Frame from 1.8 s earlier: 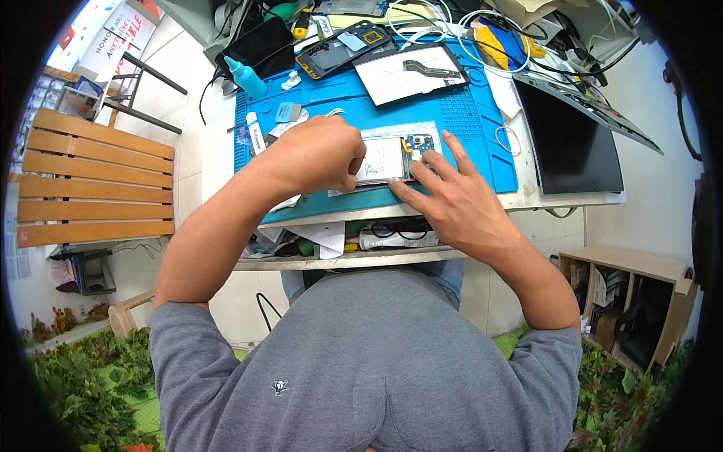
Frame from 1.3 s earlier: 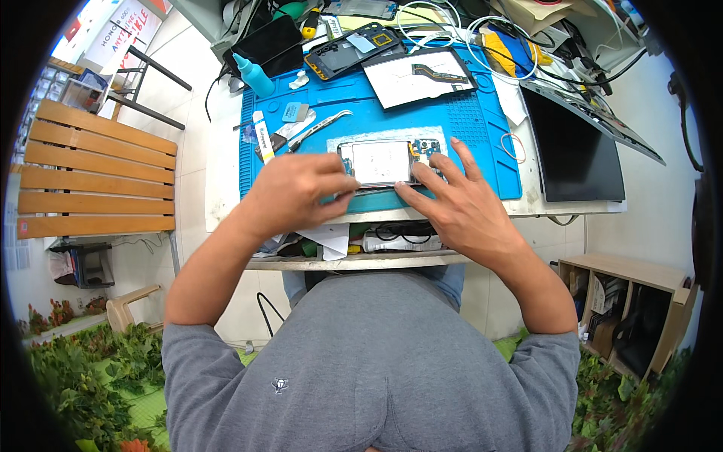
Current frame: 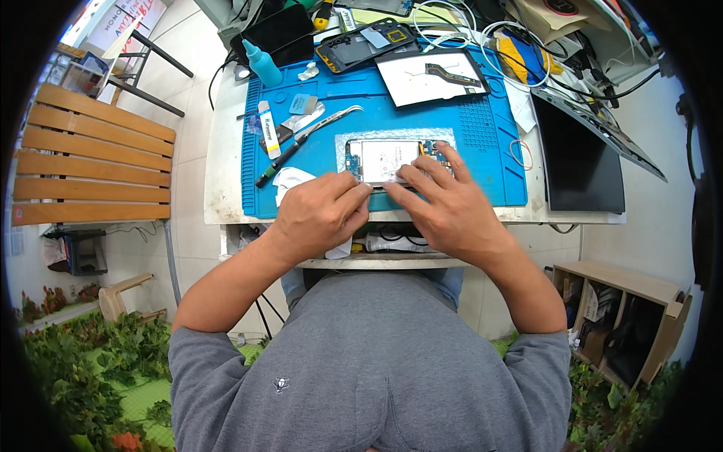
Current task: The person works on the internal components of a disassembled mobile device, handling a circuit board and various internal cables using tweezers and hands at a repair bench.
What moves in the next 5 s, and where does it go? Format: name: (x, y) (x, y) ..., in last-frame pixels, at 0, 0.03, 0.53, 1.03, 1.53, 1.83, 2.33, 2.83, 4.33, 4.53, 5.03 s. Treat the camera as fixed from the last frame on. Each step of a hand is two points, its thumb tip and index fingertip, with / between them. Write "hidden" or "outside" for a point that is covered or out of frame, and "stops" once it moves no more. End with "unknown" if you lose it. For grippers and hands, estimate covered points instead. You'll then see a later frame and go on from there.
curved metal tweezers: (325, 122) (325, 122) (325, 122) (325, 122) (325, 122) (325, 122) (325, 122) (325, 122) (336, 85) (315, 133) (342, 170)
left hand: (360, 200)/(366, 190) (360, 200)/(366, 189) (350, 206)/(361, 192) (352, 206)/(364, 192) (355, 207)/(367, 190) (358, 202)/(365, 189) (353, 201)/(366, 189) (358, 186)/(358, 180) (334, 99)/(330, 91) (322, 143)/(321, 132) (354, 185)/(343, 163)
right hand: (411, 208)/(395, 184) (408, 209)/(391, 183) (384, 220)/(379, 184) (382, 219)/(380, 184) (383, 218)/(379, 184) (382, 222)/(380, 185) (380, 227)/(377, 187) stops

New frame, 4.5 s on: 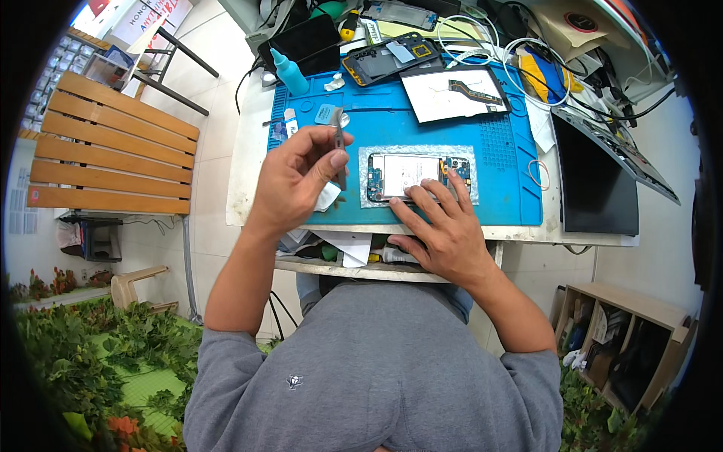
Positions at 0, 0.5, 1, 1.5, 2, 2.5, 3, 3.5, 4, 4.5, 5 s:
curved metal tweezers: (340, 145) (364, 182) (370, 191) (374, 189) (341, 172) (342, 179) (346, 204) (346, 204) (346, 204) (346, 202) (339, 179)
left hand: (346, 155)/(346, 144) (375, 196)/(365, 175) (375, 199)/(370, 182) (378, 200)/(377, 183) (358, 180)/(342, 159) (365, 183)/(359, 171) (372, 200)/(361, 198) (371, 200)/(361, 201) (371, 200)/(360, 202) (371, 199)/(360, 200) (347, 189)/(352, 173)

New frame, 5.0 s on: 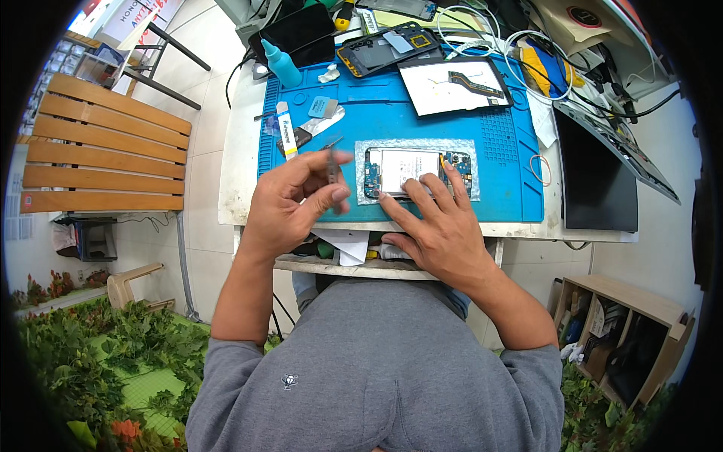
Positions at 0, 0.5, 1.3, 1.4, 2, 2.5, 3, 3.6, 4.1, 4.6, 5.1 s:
curved metal tweezers: (333, 176) (336, 205) (358, 199) (358, 200) (358, 199) (362, 198) (362, 199) (357, 201) (328, 175) (325, 166) (325, 164)
left hand: (342, 187)/(347, 169) (353, 199)/(355, 186) (351, 207)/(356, 198) (350, 208)/(356, 198) (349, 209)/(355, 199) (351, 207)/(357, 196) (353, 208)/(359, 198) (347, 211)/(352, 201) (339, 177)/(338, 162) (339, 162)/(339, 141) (342, 170)/(364, 157)

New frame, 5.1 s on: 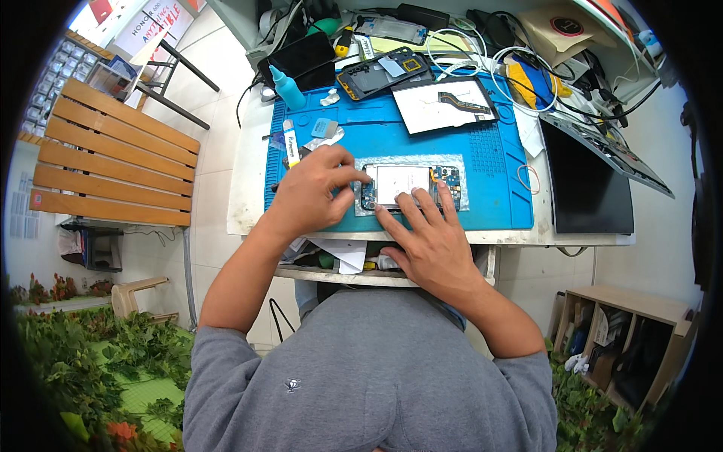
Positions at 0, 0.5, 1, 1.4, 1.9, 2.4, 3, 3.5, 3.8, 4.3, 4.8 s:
flat flex ribbon cable: (463, 105) (463, 105) (463, 105) (463, 105) (463, 105) (463, 105) (463, 105) (453, 94) stops
left hand: (343, 185)/(363, 173) (319, 171)/(328, 158) (359, 209)/(372, 194) (381, 226)/(397, 208) (409, 235)/(420, 212) (408, 105)/(409, 99) (418, 103)/(416, 97) (416, 77)/(404, 71) (426, 104)/(418, 95) (391, 199)/(386, 187) (375, 211)/(374, 203)
right hand: (387, 254)/(380, 210) (388, 254)/(381, 209) (400, 242)/(408, 194) (446, 228)/(461, 195) (447, 230)/(455, 208) (468, 212)/(477, 196) (470, 211)/(477, 196) (480, 209)/(486, 195) (487, 202)/(496, 181) (413, 219)/(412, 195) (396, 218)/(399, 206)

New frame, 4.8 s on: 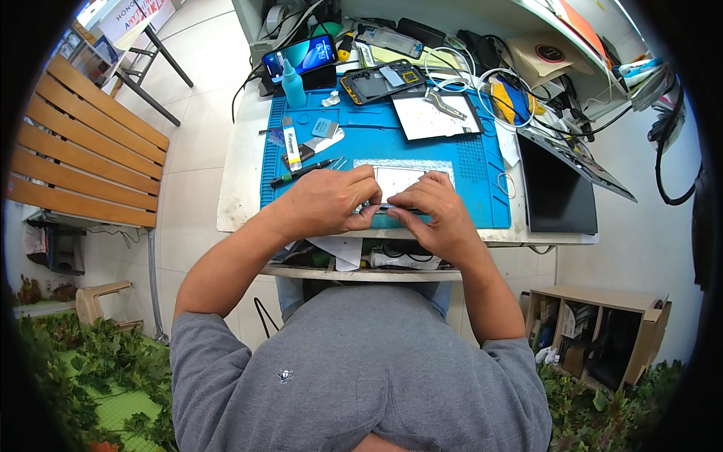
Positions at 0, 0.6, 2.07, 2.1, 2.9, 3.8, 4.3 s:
thin antenna cable: (384, 207) (378, 203) (365, 203) stops
left hand: (370, 209)/(371, 201) (369, 198)/(369, 199) (349, 199)/(345, 200) (350, 200)/(345, 200) (358, 196)/(353, 188) (363, 198)/(357, 191) (363, 198)/(357, 193)
right hand: (391, 216)/(394, 205) (386, 211)/(385, 202) (380, 214)/(381, 208) stops

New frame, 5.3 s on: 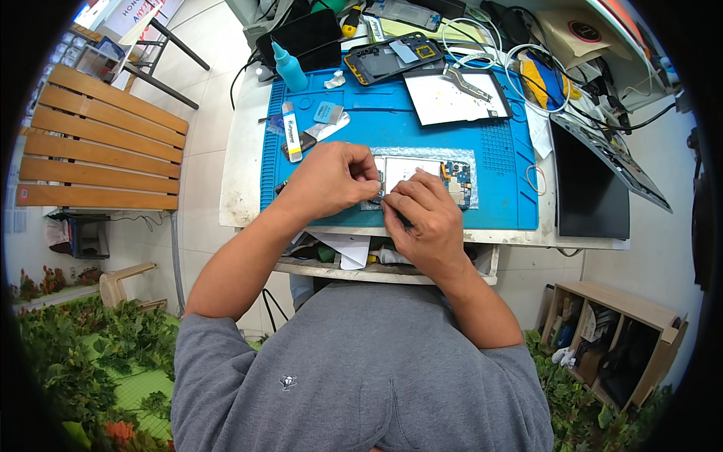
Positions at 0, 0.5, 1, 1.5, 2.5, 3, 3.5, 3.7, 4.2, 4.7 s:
left hand: (375, 188)/(366, 184) (363, 186)/(356, 182) (374, 191)/(366, 185) (372, 190)/(363, 187) (378, 194)/(368, 189) (379, 198)/(370, 193) (380, 199)/(373, 194) (379, 197)/(372, 192) (370, 205)/(371, 195) (375, 218)/(386, 206)
right hand: (388, 207)/(390, 200) (388, 207)/(389, 201) (388, 206)/(389, 200) (387, 207)/(389, 199) (392, 208)/(395, 204) (393, 208)/(396, 203) (401, 209)/(400, 200) (410, 214)/(400, 202) stops

